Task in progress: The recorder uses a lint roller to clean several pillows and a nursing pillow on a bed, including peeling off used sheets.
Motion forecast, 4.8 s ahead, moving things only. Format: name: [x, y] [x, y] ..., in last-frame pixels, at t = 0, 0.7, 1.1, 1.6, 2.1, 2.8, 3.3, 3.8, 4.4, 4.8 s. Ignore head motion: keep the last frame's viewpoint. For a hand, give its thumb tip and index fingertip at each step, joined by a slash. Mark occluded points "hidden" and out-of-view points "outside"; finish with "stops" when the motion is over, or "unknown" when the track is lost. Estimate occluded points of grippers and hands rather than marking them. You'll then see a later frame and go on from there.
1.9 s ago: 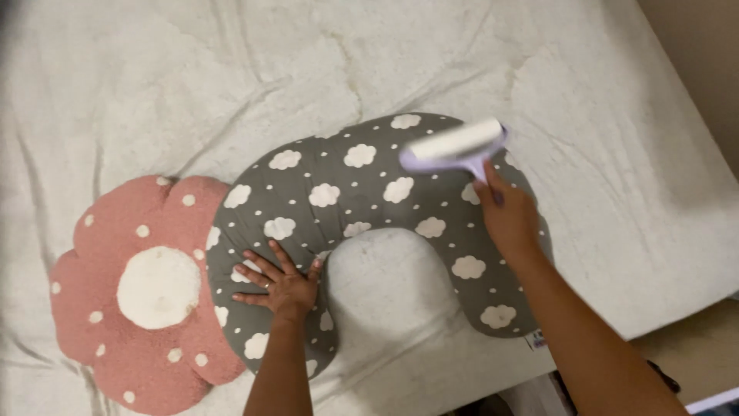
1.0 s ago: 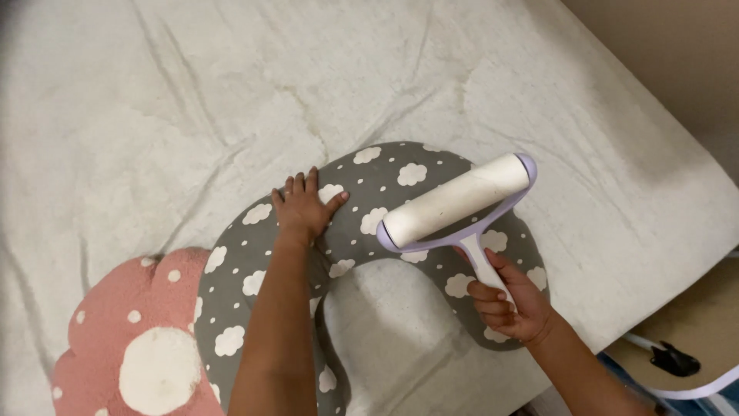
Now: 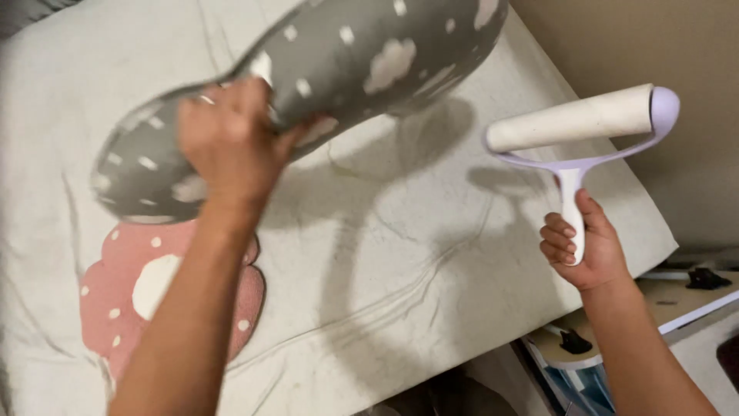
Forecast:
purple and white lint roller: [575, 136] [465, 248] [346, 228] [230, 212] [290, 193] [402, 181] [443, 146] [441, 147] [359, 270] [259, 280]
gray cloud-print nursing pillow: [312, 81] [385, 233] stops
left hand: [319, 125]/[267, 120] [361, 289]/[341, 263] [298, 299]/[270, 289] [286, 296]/[274, 280] [277, 276]/[273, 264] [347, 240]/[319, 228] [398, 221]/[373, 206] [388, 225]/[366, 209] [261, 310]/[243, 310] [249, 341]/[238, 343]
right hand: [581, 195]/[556, 187] [502, 267]/[493, 240] [381, 232]/[367, 212] [252, 229]/[244, 208] [305, 211]/[310, 189] [420, 226]/[426, 198] [450, 178]/[459, 158] [476, 162]/[474, 139] [393, 273]/[377, 257] [295, 288]/[285, 270]

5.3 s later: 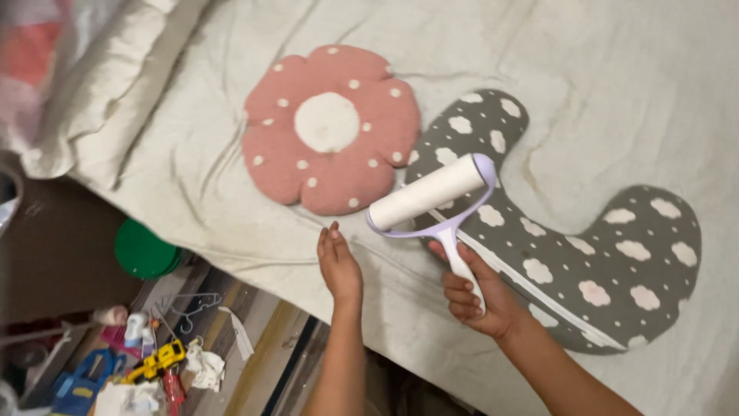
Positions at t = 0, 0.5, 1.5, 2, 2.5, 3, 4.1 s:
purple and white lint roller: [432, 202] [221, 271] hidden hidden hidden hidden hidden
left hand: [332, 235]/[334, 225] [110, 380]/[124, 357] unknown
right hand: [461, 250]/[433, 250] [283, 323]/[242, 339] unknown

